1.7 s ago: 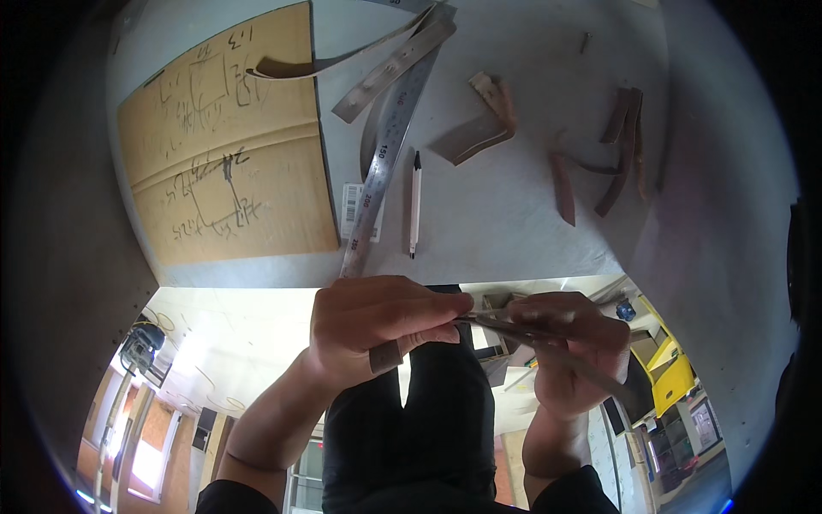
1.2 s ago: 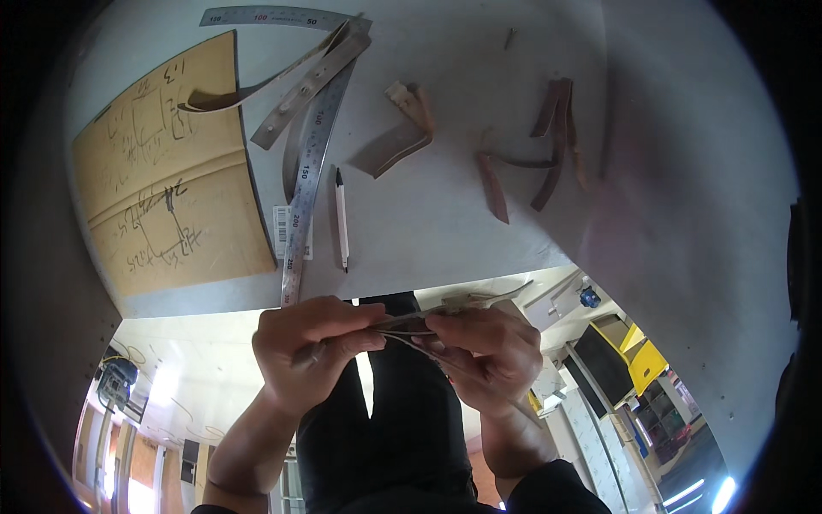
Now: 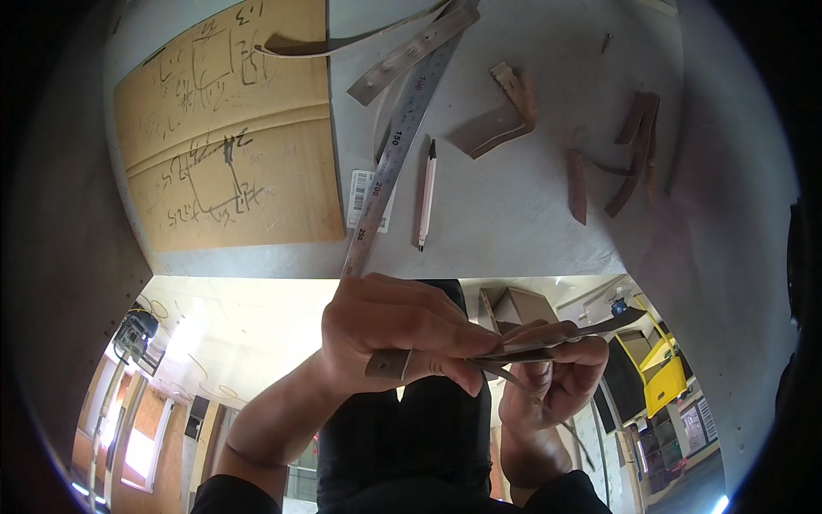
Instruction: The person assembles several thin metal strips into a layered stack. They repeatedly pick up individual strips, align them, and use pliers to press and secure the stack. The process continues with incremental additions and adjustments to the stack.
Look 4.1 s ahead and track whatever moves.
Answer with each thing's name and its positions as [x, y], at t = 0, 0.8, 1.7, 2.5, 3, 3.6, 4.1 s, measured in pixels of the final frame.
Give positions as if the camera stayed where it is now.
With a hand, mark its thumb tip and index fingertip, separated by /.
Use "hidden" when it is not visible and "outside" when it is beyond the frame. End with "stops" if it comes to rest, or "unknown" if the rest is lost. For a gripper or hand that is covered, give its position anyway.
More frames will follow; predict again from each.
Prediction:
stack of folded strips: [495, 357] [472, 327] [506, 305] [466, 295] [412, 323] [430, 317] [421, 296]
left hand: [475, 386]/[480, 344] [476, 333]/[470, 305] [415, 253]/[448, 266] [463, 314]/[489, 274] [338, 309]/[433, 331] [394, 319]/[427, 282] [397, 296]/[418, 271]
right hand: [532, 365]/[554, 344] [506, 323]/[524, 311] [476, 320]/[498, 288] [455, 310]/[464, 299] [407, 345]/[447, 290] [430, 330]/[464, 313] [423, 317]/[438, 301]

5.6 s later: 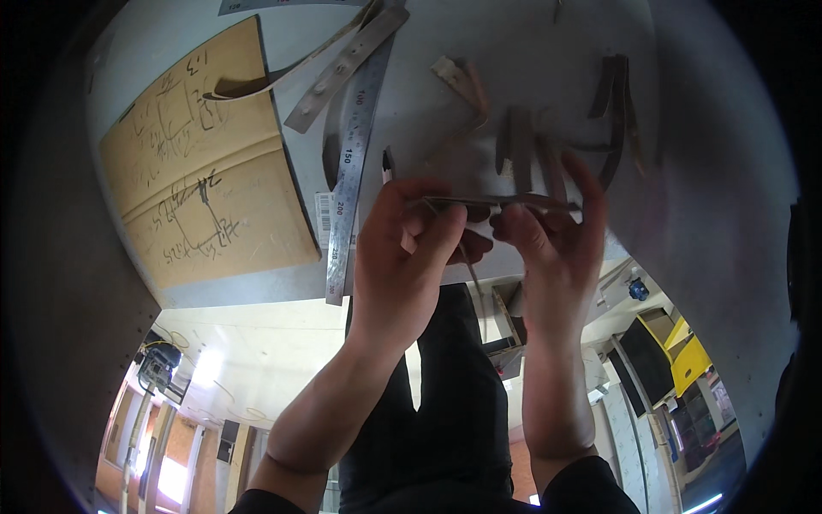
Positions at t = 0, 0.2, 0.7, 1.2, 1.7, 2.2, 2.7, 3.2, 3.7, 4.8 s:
stack of folded strips: [485, 206] [484, 201] [505, 232] [488, 244] [500, 256] [496, 265] [456, 266] [305, 302] [361, 282] [446, 284]
short brown strip: [552, 171] [552, 171] [552, 171] [552, 171] [552, 171] [552, 171] [552, 171] [552, 171] [574, 175] hidden
left hand: [456, 214]/[449, 184] [451, 208]/[440, 178] [471, 243]/[462, 210] [461, 265]/[442, 215] [479, 282]/[464, 231] [430, 248]/[458, 242] [415, 283]/[430, 240] [240, 253]/[277, 255] [323, 251]/[377, 251] [463, 290]/[442, 276]
right hand: [511, 211]/[553, 161] [489, 212]/[534, 156] [504, 244]/[540, 182] [504, 264]/[576, 196] [514, 277]/[631, 226] [490, 285]/[581, 259] [466, 295]/[500, 270] [550, 178]/[532, 183] [570, 168]/[585, 144] [438, 314]/[449, 303]

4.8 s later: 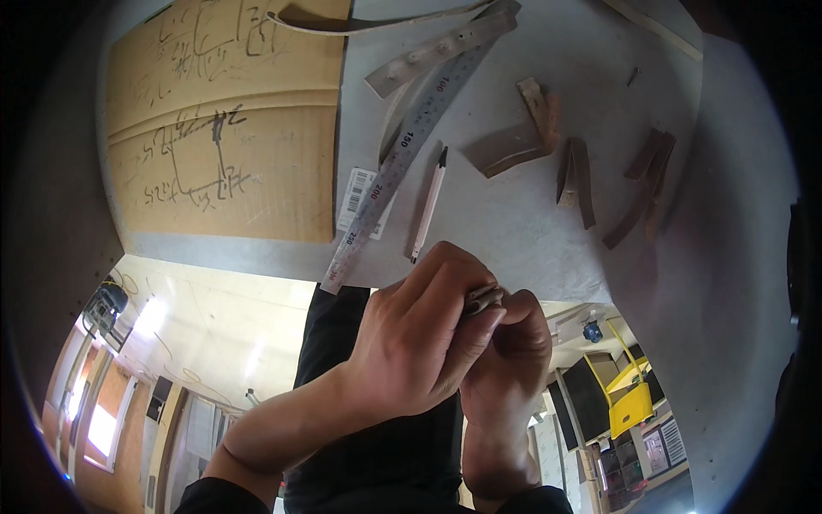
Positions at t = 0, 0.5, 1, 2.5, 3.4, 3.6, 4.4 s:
stack of folded strips: [483, 301] [482, 325] [489, 358] [396, 384] [466, 358] [489, 375] outside
yellow and green pliers: [514, 372] [514, 372] [514, 372] [514, 372] [520, 362] [521, 371] outside
left hand: [502, 311]/[483, 292] [478, 334]/[479, 296] [480, 373]/[492, 276] [393, 389]/[383, 384] [467, 363]/[462, 368] [487, 379]/[479, 388] outside
right hand: [465, 329]/[480, 320] [475, 342]/[499, 298] [464, 369]/[480, 332] [448, 389]/[449, 377] [508, 367]/[515, 369] [510, 370]/[509, 370] outside

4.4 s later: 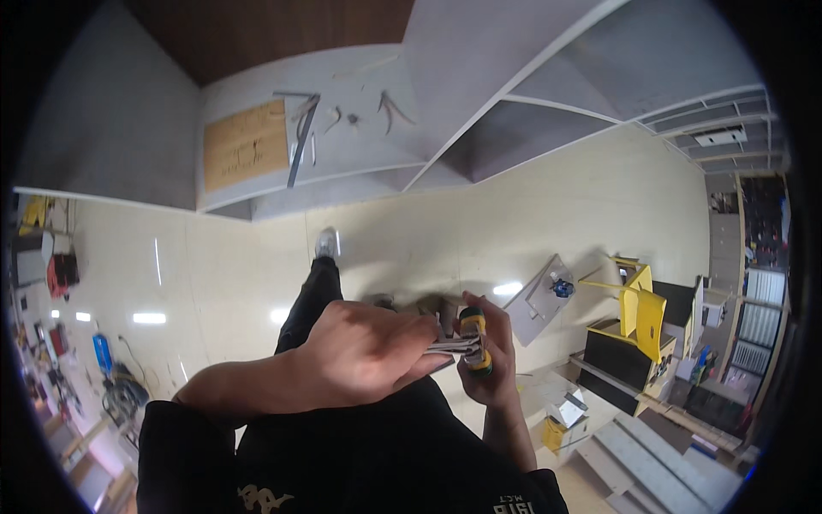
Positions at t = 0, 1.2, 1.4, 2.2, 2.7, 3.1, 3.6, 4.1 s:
stack of folded strips: [450, 346] [347, 389] [317, 395] [309, 311] [273, 277] [299, 217] [274, 205] [302, 132]
yellow and green pliers: [474, 341] [408, 349] [395, 353] [368, 304] [336, 282] [337, 240] [304, 219] [373, 163]
left hand: [437, 358]/[418, 344] [337, 391]/[307, 365] [319, 390]/[300, 358] [299, 341]/[299, 301] [256, 283]/[274, 317] [289, 233]/[296, 241] [267, 218]/[257, 212] [288, 156]/[269, 141]
right hand: [462, 349]/[465, 328] [405, 327]/[424, 296] [409, 334]/[425, 320] [382, 294]/[391, 282] [378, 301]/[368, 280] [383, 286]/[370, 259] [351, 268]/[338, 237] [392, 196]/[407, 193]

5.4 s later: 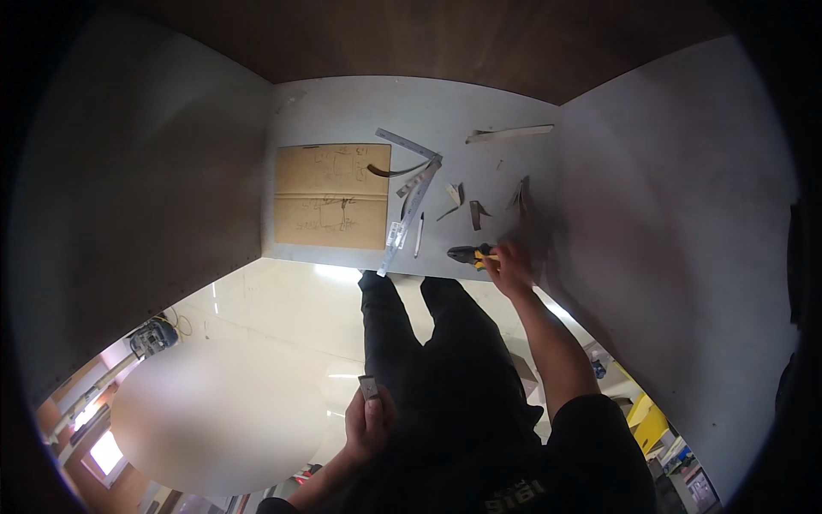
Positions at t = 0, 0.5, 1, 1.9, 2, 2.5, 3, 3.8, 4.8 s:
stack of folded strips: [369, 389] [346, 373] [336, 370] [372, 319] [371, 332] [392, 384] [325, 439] [374, 463] [310, 374]
bent brown strip: [456, 207] [456, 207] [457, 210] [409, 328] [412, 344] [411, 392] [417, 500] [469, 507] [358, 386]
left hand: [371, 396]/[387, 406] [348, 383]/[365, 391] [338, 378]/[354, 387] [393, 339]/[404, 330] [405, 356]/[405, 345] [401, 382]/[391, 375] [384, 454]/[373, 451] [435, 471]/[431, 459] [347, 380]/[350, 365]
right hand: [486, 261]/[495, 254] [473, 203]/[485, 205] [455, 202]/[462, 201] [421, 315]/[432, 310] [422, 330]/[435, 320] [414, 363]/[419, 356] [444, 450]/[442, 443] [479, 457]/[480, 445] [422, 278]/[427, 265]

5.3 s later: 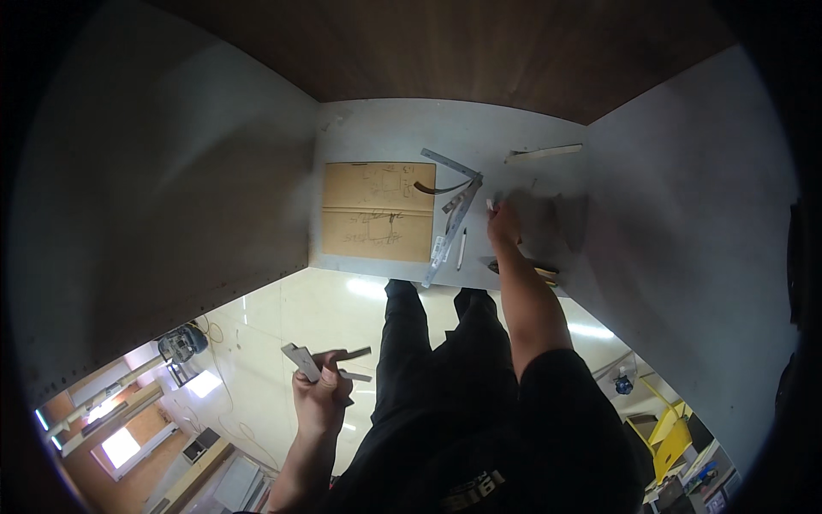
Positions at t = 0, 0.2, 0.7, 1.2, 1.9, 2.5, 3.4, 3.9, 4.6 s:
stack of folded strips: [303, 362] [282, 363] [373, 477] [409, 350] [365, 228] [491, 248] [489, 156] [404, 215] [402, 260]
yellow and green pliers: [525, 272] [525, 272] [525, 272] [525, 272] [525, 272] [522, 280] [518, 283] [557, 246] [525, 239]
bent brown strip: [349, 362] [335, 360] [451, 477] [451, 371] [387, 211] stops
folded beige strip: [492, 206] [466, 218] [485, 503] [466, 362] [479, 251] [472, 238] stops
long beige strip: [543, 152] [543, 152] [543, 152] [543, 152] [543, 152] [543, 152] [543, 152] [501, 179] [486, 227]
left hand: [329, 365]/[341, 356] [316, 373]/[332, 344] [432, 513]/[462, 422] [425, 345]/[439, 341] [375, 224]/[374, 222] [499, 250]/[492, 249] [497, 167]/[487, 170] [430, 220]/[424, 222] [418, 263]/[417, 265]
right hand: [487, 209]/[493, 205] [475, 229]/[473, 222] [516, 482]/[539, 510] [482, 368]/[481, 353] [483, 257]/[486, 252] [535, 294]/[536, 262] [501, 318]/[501, 293] [542, 288]/[544, 247] [530, 273]/[525, 245]

